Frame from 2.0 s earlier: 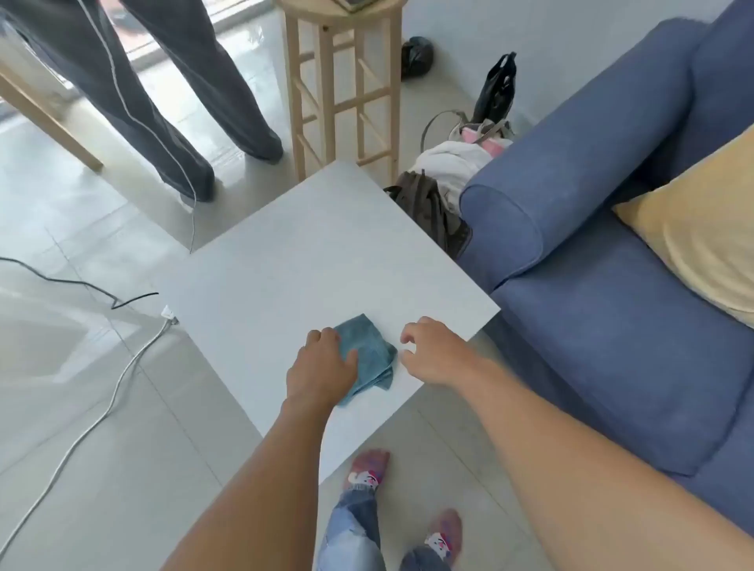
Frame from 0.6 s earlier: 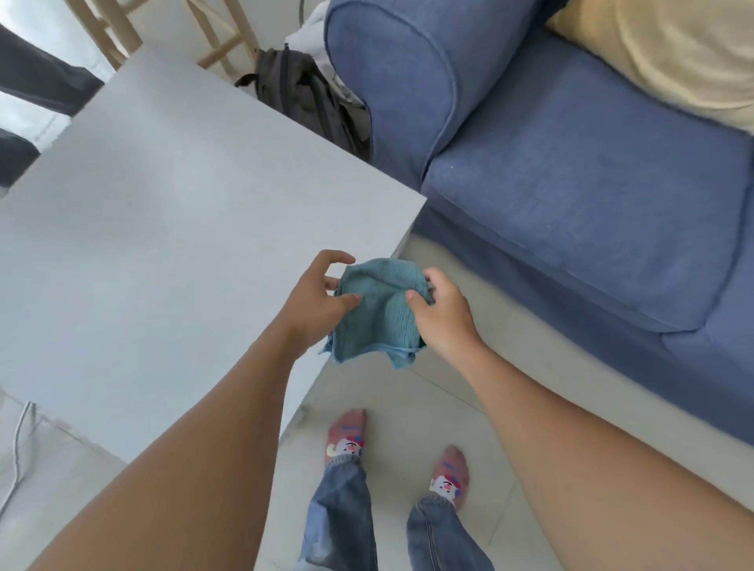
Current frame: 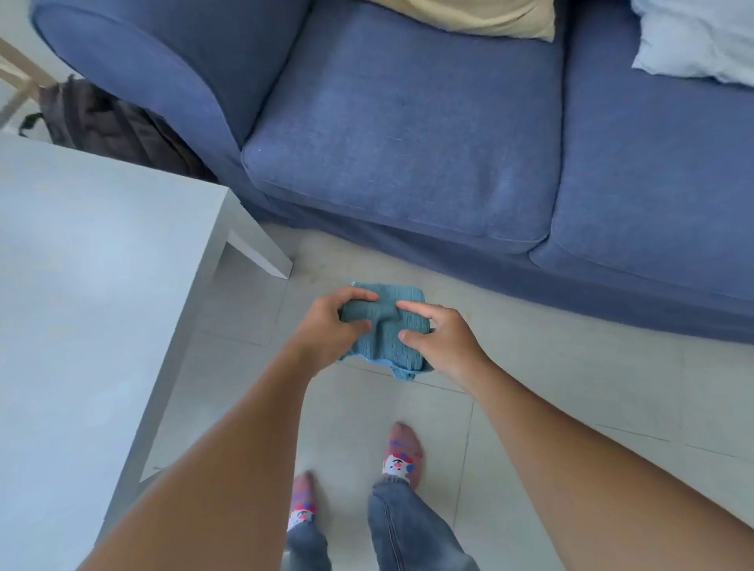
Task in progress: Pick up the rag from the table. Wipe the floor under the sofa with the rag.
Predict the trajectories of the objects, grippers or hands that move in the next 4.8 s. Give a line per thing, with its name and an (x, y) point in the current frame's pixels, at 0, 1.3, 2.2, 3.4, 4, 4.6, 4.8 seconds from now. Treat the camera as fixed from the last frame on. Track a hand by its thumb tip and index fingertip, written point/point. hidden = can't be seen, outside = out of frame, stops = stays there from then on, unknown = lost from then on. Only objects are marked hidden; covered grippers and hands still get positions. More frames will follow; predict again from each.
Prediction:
teal cleaning rag: (385, 328) (442, 361) (455, 363) (457, 342) (471, 325) (464, 313) (444, 311)
left hand: (364, 326)/(376, 301) (430, 363)/(439, 338) (408, 405)/(414, 388) (409, 420)/(418, 394) stops
right hand: (399, 333)/(396, 301) (450, 371)/(459, 348) (437, 362)/(458, 345) (438, 343)/(459, 326) (455, 323)/(477, 308) (450, 311)/(463, 292) (430, 314)/(434, 290)

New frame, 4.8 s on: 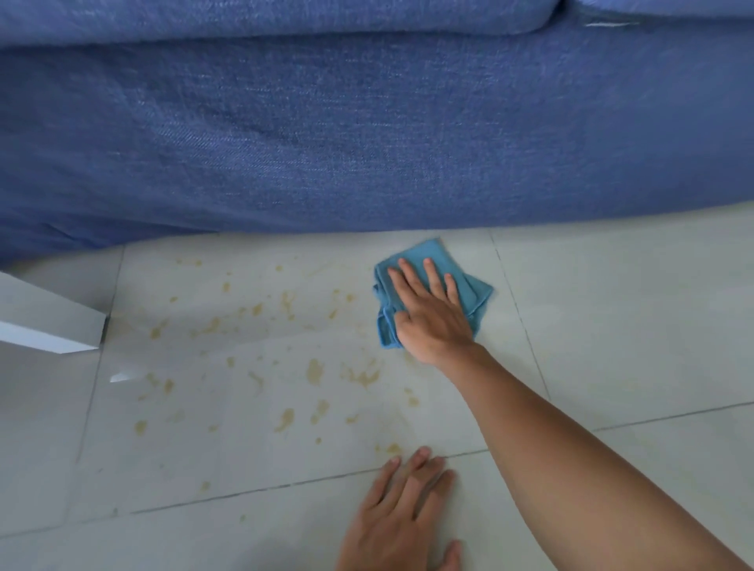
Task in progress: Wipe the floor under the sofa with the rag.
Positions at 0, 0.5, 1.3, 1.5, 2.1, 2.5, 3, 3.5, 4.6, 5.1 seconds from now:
teal cleaning rag: (429, 293) (438, 285) (430, 297) (439, 308) (492, 341) (499, 358) (488, 364) (481, 361) (397, 411) (302, 443)
left hand: (462, 561)/(451, 487) (459, 567)/(452, 486) (457, 559)/(449, 481) (456, 558)/(449, 480) (456, 555)/(449, 481) (458, 550)/(452, 476) (331, 435)/(304, 388) (173, 503)/(67, 477) (117, 559)/(64, 531) (101, 567)/(63, 531)
right hand: (406, 308)/(395, 264) (412, 298)/(406, 256) (399, 313)/(387, 271) (413, 326)/(397, 283) (460, 353)/(462, 306) (467, 370)/(469, 320) (448, 370)/(458, 322) (438, 375)/(449, 327) (369, 465)/(352, 401) (296, 509)/(242, 465)

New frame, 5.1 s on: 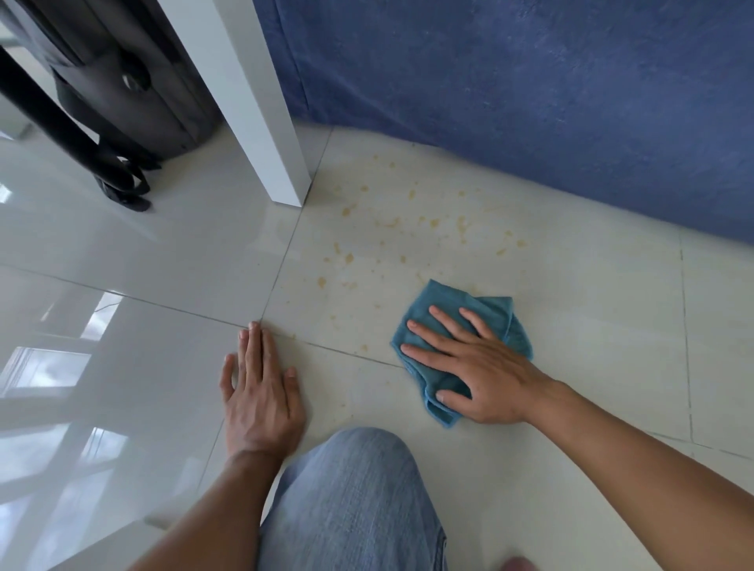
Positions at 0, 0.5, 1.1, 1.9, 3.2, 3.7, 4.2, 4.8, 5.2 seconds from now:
teal cleaning rag: (459, 345) (377, 357) (411, 359) (483, 325) (497, 341) (532, 320) (548, 304) (521, 271) (484, 264)
right hand: (437, 394)/(405, 342) (372, 424)/(317, 414) (401, 425)/(363, 403) (442, 359)/(427, 313) (451, 336)/(476, 290) (489, 302)/(528, 271) (510, 290)/(544, 257) (483, 259)/(507, 224) (441, 267)/(448, 222)

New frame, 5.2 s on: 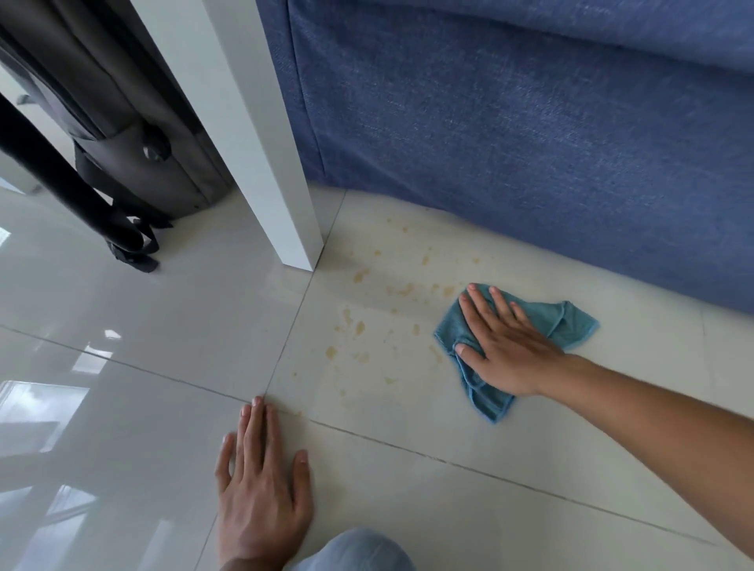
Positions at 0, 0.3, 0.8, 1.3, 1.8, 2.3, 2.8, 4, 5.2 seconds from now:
teal cleaning rag: (503, 339) (496, 340) (475, 336) (477, 317) (462, 266) (442, 240) (410, 255) (441, 294) (465, 343)
right hand: (458, 341)/(465, 292) (452, 334)/(470, 291) (435, 327)/(452, 289) (444, 314)/(449, 274) (430, 266)/(443, 228) (409, 239)/(419, 203) (394, 270)/(369, 233) (410, 315)/(396, 274) (428, 367)/(421, 326)

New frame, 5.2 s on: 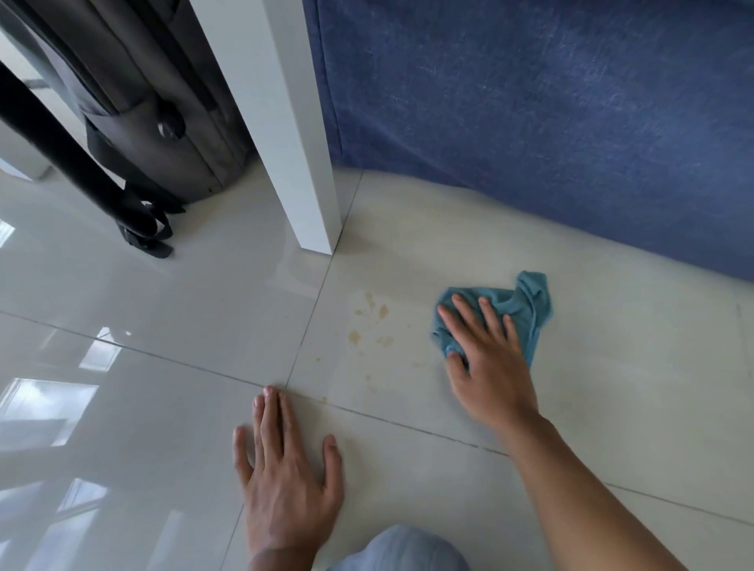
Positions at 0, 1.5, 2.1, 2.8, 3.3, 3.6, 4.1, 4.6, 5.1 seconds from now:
teal cleaning rag: (494, 325) (439, 290) (359, 295) (355, 298) (351, 337) (351, 343) (348, 350) (358, 346) (395, 352)
left hand: (327, 443)/(279, 400) (327, 441)/(278, 398) (347, 444)/(278, 402) (353, 444)/(277, 403) (354, 445)/(276, 402) (354, 444)/(278, 403) (351, 442)/(275, 402) (352, 445)/(276, 403) (362, 453)/(280, 404)
right hand: (456, 350)/(445, 308) (403, 300)/(394, 259) (329, 316)/(313, 295) (336, 324)/(299, 301) (347, 369)/(304, 373) (354, 372)/(306, 385) (329, 397)/(306, 382) (336, 398)/(313, 388) (373, 395)/(347, 375)

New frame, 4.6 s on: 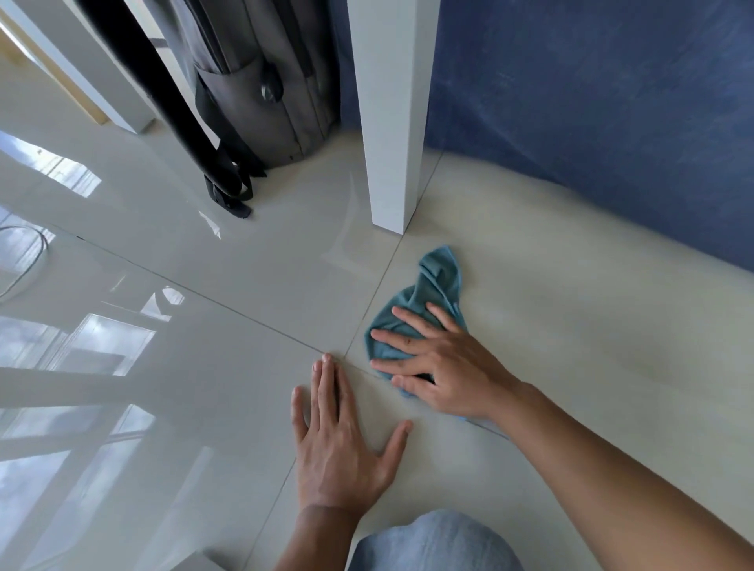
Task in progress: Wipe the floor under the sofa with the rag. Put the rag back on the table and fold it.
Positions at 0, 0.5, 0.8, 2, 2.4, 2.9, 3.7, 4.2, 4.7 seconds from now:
teal cleaning rag: (419, 327) (457, 339) (433, 345) (599, 392) (619, 385) (524, 367) (524, 385) (540, 390) (608, 269)
left hand: (403, 422)/(333, 369) (412, 432)/(336, 371) (423, 442)/(340, 369) (420, 439)/(341, 374) (420, 441)/(342, 372) (426, 441)/(343, 372) (489, 360)/(460, 334) (502, 344)/(493, 366) (587, 216)/(576, 212)
right hand: (393, 374)/(371, 361) (430, 378)/(405, 354) (418, 399)/(392, 394) (553, 368)/(581, 340) (585, 357)/(624, 338) (480, 364)/(479, 321) (556, 371)/(579, 370) (580, 370)/(587, 380) (660, 272)/(645, 257)

